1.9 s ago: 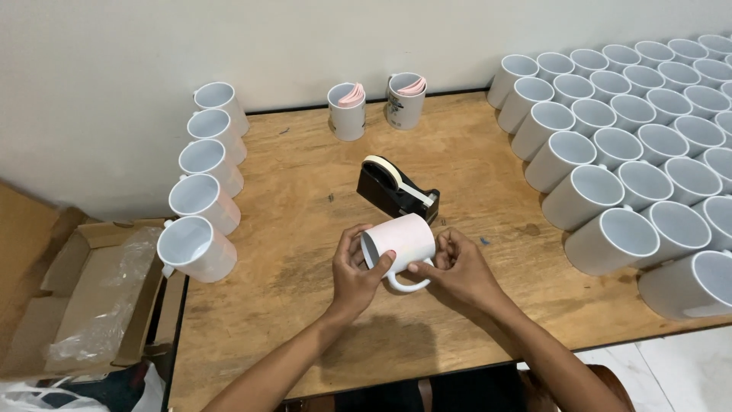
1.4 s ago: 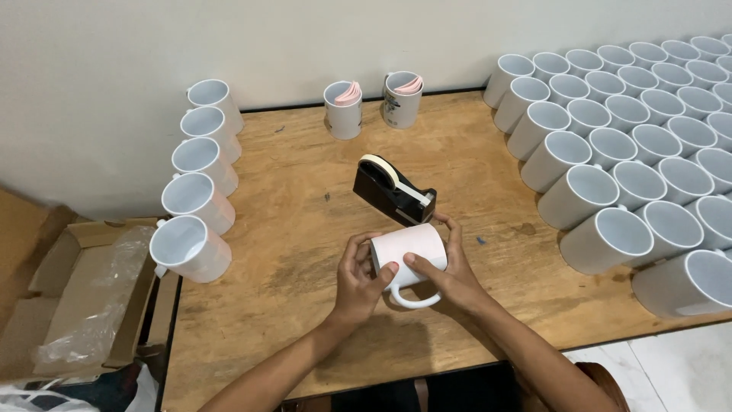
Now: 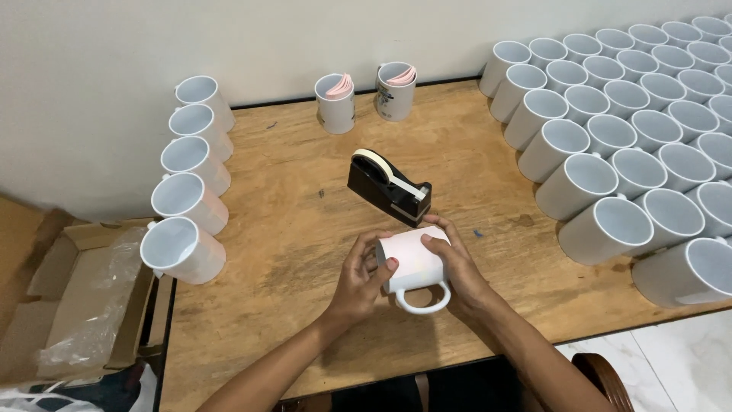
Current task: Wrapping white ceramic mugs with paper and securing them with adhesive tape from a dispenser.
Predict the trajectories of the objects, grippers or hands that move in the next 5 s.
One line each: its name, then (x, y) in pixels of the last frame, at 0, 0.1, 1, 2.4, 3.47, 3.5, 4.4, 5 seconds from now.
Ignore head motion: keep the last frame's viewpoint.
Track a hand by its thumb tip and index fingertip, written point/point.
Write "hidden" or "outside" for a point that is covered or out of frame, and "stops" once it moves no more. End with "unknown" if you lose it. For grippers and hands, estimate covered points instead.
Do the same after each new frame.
white ceramic mug with pink wrap: (413, 261) (413, 261) (402, 269) (385, 264) (369, 259) (370, 260) (378, 258) (375, 257)
pink paper sheet: (412, 253) (412, 254) (402, 267) (383, 260) (367, 259) (367, 260) (378, 257) (376, 261)
left hand: (396, 259)/(390, 233) (397, 260)/(390, 234) (381, 244)/(385, 254) (359, 241)/(371, 246) (332, 252)/(348, 256) (333, 252)/(348, 257) (353, 238)/(358, 240) (358, 231)/(365, 221)
right hand: (426, 236)/(425, 219) (424, 236)/(424, 217) (420, 242)/(406, 222) (420, 247)/(417, 216) (368, 291)/(391, 236) (366, 292)/(391, 236) (409, 219)/(394, 213) (392, 238)/(380, 232)

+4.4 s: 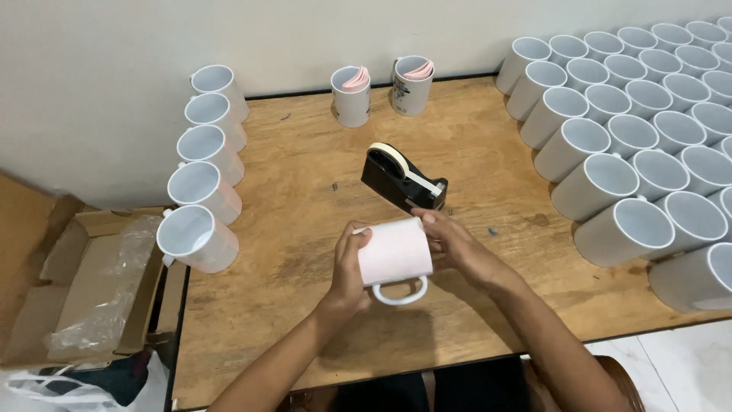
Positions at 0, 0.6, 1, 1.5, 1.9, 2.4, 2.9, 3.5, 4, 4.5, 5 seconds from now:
white ceramic mug with pink wrap: (393, 253) (390, 251) (390, 251) (377, 256) (387, 267) stops
pink paper sheet: (393, 252) (390, 256) (390, 257) (375, 261) (382, 272) stops
small piece of adhesive tape: hidden hidden hidden hidden hidden (438, 183) (452, 188) (407, 258) (402, 262) (406, 262) (411, 262)
left hand: (369, 232)/(372, 235) (373, 225)/(380, 216) (373, 227)/(381, 213) (372, 228)/(382, 216) (399, 241)/(416, 238) (402, 244)/(418, 241) (402, 246)/(419, 243) (403, 244)/(419, 244) (401, 242)/(418, 242) stops
right hand: (427, 214)/(410, 208) (409, 234)/(395, 227) (413, 237)/(399, 225) (452, 197)/(450, 183) (431, 186)/(428, 189) (444, 186)/(446, 169) (461, 205)/(458, 186) (407, 261)/(420, 239) (401, 263)/(423, 244) (401, 263)/(437, 253) (407, 261)/(434, 250)

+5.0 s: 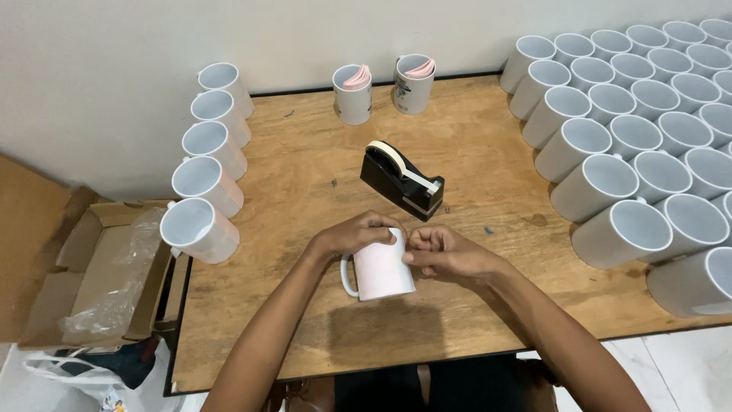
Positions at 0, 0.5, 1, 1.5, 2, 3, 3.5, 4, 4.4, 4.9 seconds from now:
white ceramic mug with pink wrap: (382, 265) (385, 266) (386, 267) (385, 266) (386, 265) (257, 268) (226, 267) (224, 263) stops
pink paper sheet: (379, 270) (381, 270) (382, 271) (381, 270) (381, 270) (257, 307) hidden hidden hidden hidden
left hand: (395, 238)/(414, 234) (395, 238)/(412, 236) (396, 241)/(410, 242) (398, 240)/(410, 242) (397, 242)/(412, 241) (161, 327)/(120, 282) (215, 328)/(159, 295) (197, 320)/(152, 293) stops
right hand: (399, 257)/(426, 247) (387, 256)/(407, 240) (392, 247)/(405, 239) (398, 266)/(405, 240) (391, 248)/(406, 238) (245, 336)/(224, 268) (195, 328)/(175, 268) (189, 322)/(188, 262) (187, 322)/(194, 261) (187, 323)/(195, 259)

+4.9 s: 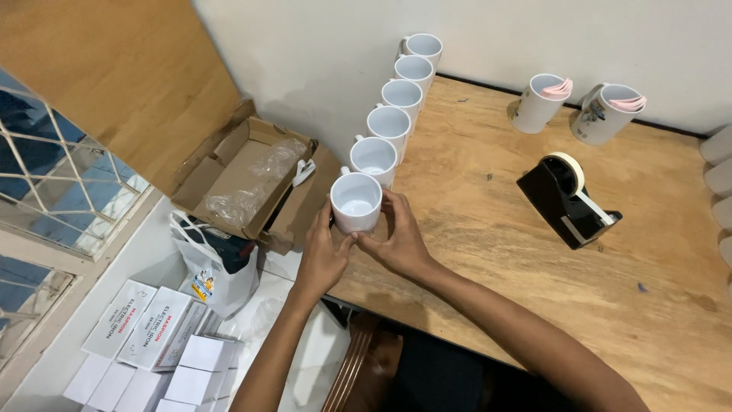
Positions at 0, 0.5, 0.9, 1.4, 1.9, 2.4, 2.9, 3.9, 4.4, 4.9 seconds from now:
white ceramic mug: outside outside outside outside outside outside outside (599, 237) (606, 245) (600, 275)
pink paper sheet: hidden hidden hidden hidden hidden hidden hidden hidden (581, 66) (590, 285)
left hand: (354, 237)/(329, 197) (354, 241)/(315, 192) (375, 251)/(336, 217) outside outside outside (689, 355)/(641, 277) (550, 252)/(530, 253) (555, 254)/(550, 257) (551, 258)/(547, 261)
right hand: (353, 238)/(376, 189) (354, 238)/(378, 193) (399, 255)/(411, 201) outside outside outside (657, 369)/outside (576, 87)/(562, 93) (639, 46)/(601, 48) (576, 268)/(574, 251)

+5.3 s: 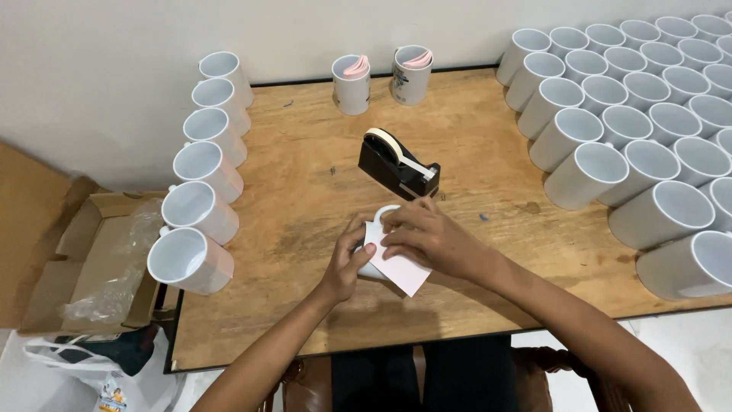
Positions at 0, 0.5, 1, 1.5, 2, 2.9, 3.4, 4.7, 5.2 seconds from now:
white ceramic mug: (387, 252) (392, 240) (396, 244) (388, 237) (388, 237) (405, 224) stops
pink paper sheet: (400, 264) (386, 251) (394, 261) (389, 255) (389, 256) (406, 227) stops
left hand: (376, 247)/(391, 239) (378, 258)/(392, 244) (371, 260)/(388, 244) (362, 257)/(383, 234) (364, 255)/(385, 230) (390, 247)/(367, 196) (382, 239)/(376, 209) (382, 238)/(379, 203) (382, 237)/(376, 203)
right hand: (383, 256)/(380, 243) (386, 276)/(381, 268) (406, 275)/(409, 257) (408, 276)/(418, 242) (410, 278)/(417, 241) (423, 252)/(428, 206) (421, 254)/(423, 209) (420, 251)/(423, 205) (422, 244)/(421, 204)

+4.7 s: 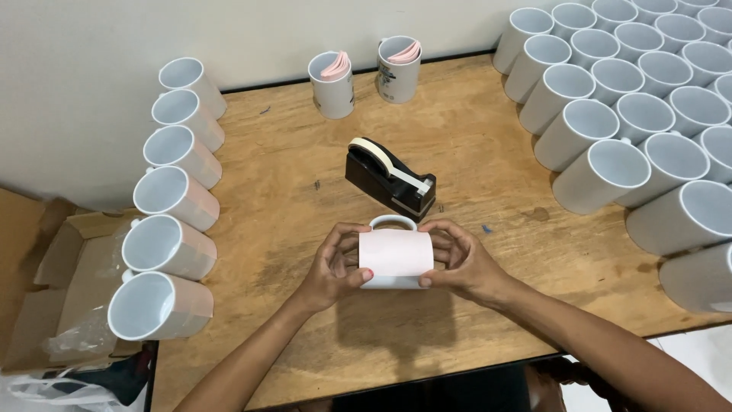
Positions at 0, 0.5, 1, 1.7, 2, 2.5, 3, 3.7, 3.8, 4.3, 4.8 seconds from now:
small piece of adhesive tape: hidden hidden hidden hidden hidden hidden (424, 185) (437, 218) (436, 260) (410, 276) hidden
left hand: (372, 270)/(367, 227) (372, 268)/(364, 225) (375, 272)/(366, 227) (373, 270)/(365, 226) (373, 271)/(364, 227) (377, 279)/(367, 233) (378, 279)/(369, 235) (386, 276)/(367, 236) (391, 280)/(369, 240) (391, 283)/(366, 241) (385, 277)/(361, 238)
right hand: (416, 282)/(417, 226) (417, 277)/(415, 224) (416, 274)/(415, 223) (417, 280)/(415, 227) (432, 289)/(426, 205) (413, 181)/(409, 183) (435, 190)/(428, 171) (448, 222)/(466, 207) (441, 261)/(462, 252) (407, 271)/(438, 287) (410, 291)/(444, 301)

